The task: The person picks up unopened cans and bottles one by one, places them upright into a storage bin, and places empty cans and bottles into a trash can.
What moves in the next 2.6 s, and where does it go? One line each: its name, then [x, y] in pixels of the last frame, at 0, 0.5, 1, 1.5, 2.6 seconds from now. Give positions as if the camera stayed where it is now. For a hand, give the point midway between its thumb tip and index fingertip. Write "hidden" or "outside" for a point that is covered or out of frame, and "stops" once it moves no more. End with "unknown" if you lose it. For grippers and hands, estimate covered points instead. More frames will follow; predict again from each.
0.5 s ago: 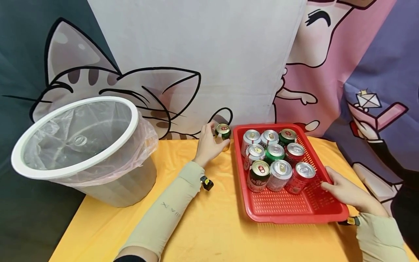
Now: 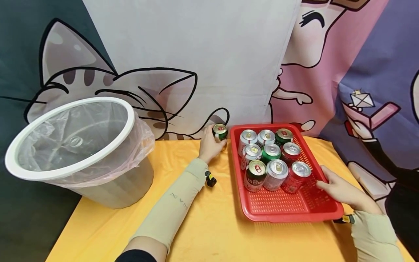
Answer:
green and gold can: [219, 135] [218, 136] [223, 140] [239, 160] [261, 194]
left hand: [220, 132] [220, 134] [226, 136] [246, 157] [264, 193]

